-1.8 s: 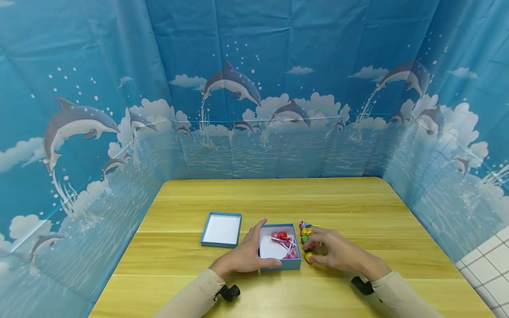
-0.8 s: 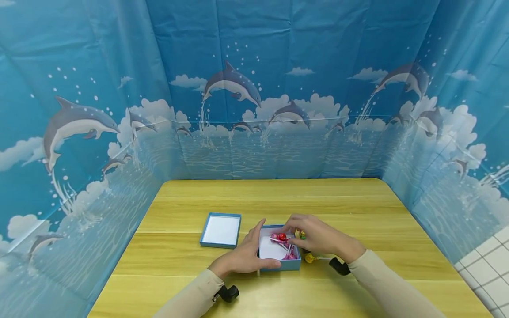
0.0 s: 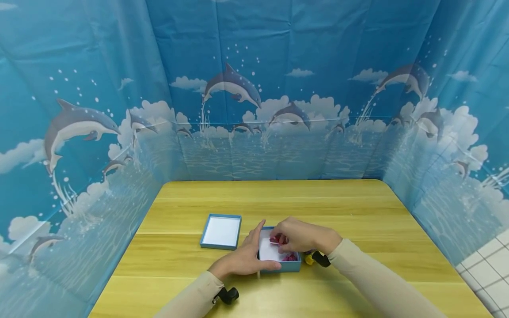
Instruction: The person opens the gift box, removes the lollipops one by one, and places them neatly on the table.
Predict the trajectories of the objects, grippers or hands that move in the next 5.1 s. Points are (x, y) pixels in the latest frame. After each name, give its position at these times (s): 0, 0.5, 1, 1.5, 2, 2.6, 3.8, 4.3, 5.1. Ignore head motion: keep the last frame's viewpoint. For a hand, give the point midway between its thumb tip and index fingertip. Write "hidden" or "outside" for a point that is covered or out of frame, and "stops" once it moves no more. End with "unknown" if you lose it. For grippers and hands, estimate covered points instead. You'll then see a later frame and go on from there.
pink lollipop: (274, 239) (268, 248) (269, 252) (269, 249) (269, 241) (274, 229) (296, 221) (308, 220) (322, 220)
right hand: (281, 246) (275, 254) (275, 256) (275, 250) (275, 243) (280, 231) (302, 223) (313, 222) (326, 221)

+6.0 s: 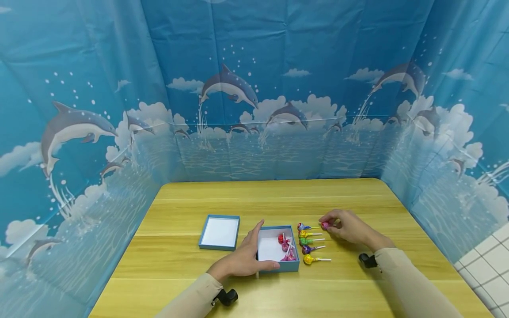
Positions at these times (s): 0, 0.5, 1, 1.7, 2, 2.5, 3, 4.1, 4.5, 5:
right hand: (330, 226) (329, 224) (322, 219) (300, 226) (292, 232) (288, 239) (289, 240) (290, 239) (291, 237) (297, 237)

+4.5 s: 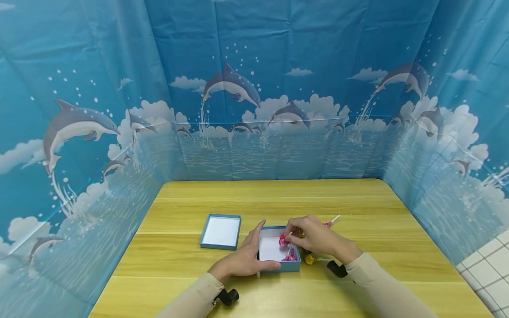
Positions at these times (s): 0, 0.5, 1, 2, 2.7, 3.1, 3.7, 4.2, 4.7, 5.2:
pink lollipop: (284, 243) (284, 241) (286, 237) (302, 229) (327, 226) (332, 234) stops
right hand: (293, 238) (299, 237) (306, 238) (324, 233) (347, 230) (351, 235) (348, 237) (346, 236) (347, 233) (326, 223)

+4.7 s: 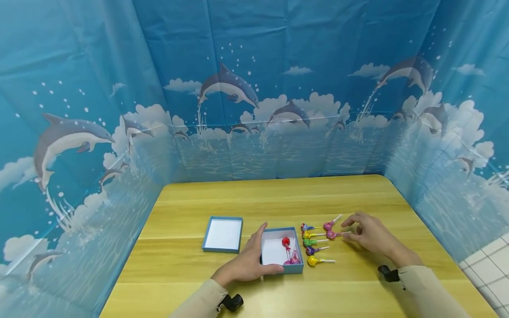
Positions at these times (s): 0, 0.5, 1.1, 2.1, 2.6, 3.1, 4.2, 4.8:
pink lollipop: (289, 261) (289, 261) (289, 261) (289, 261) (281, 260) (274, 260) stops
right hand: (349, 233) (329, 225) (296, 238) (291, 248) (290, 256) (290, 254) (287, 243) (294, 238)

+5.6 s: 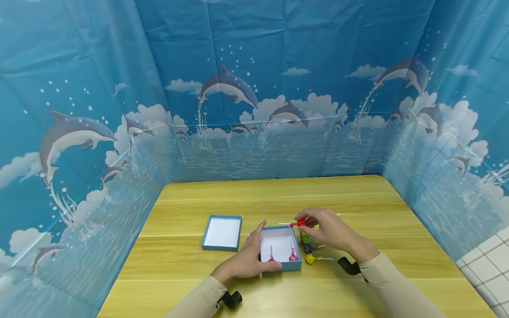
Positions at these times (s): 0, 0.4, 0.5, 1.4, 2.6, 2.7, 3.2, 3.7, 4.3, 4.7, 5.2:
red lollipop: (301, 223) (309, 218) (311, 216) (328, 220) (335, 238) (334, 239) (333, 242) (332, 242) (330, 241) (330, 241) hidden
right hand: (304, 226) (313, 218) (316, 216) (332, 221) (339, 240) (339, 241) (339, 245) (338, 243) (337, 241) (335, 238) (316, 236)

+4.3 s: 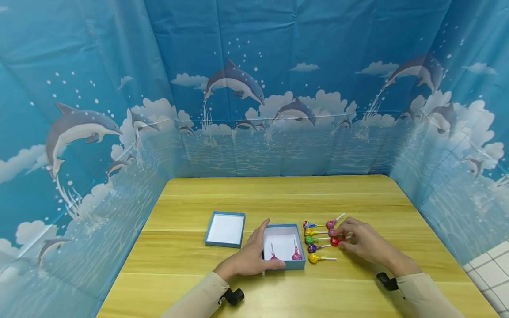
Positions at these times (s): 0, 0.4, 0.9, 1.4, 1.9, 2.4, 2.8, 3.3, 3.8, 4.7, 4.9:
pink lollipop: (274, 256) (274, 256) (274, 256) (274, 256) (274, 256) (273, 257) (273, 257) (273, 251) (271, 247) (275, 240) (276, 239)
right hand: (342, 241) (340, 239) (321, 236) (295, 241) (281, 254) (280, 260) (279, 259) (282, 251) (282, 247) (284, 241) (285, 240)

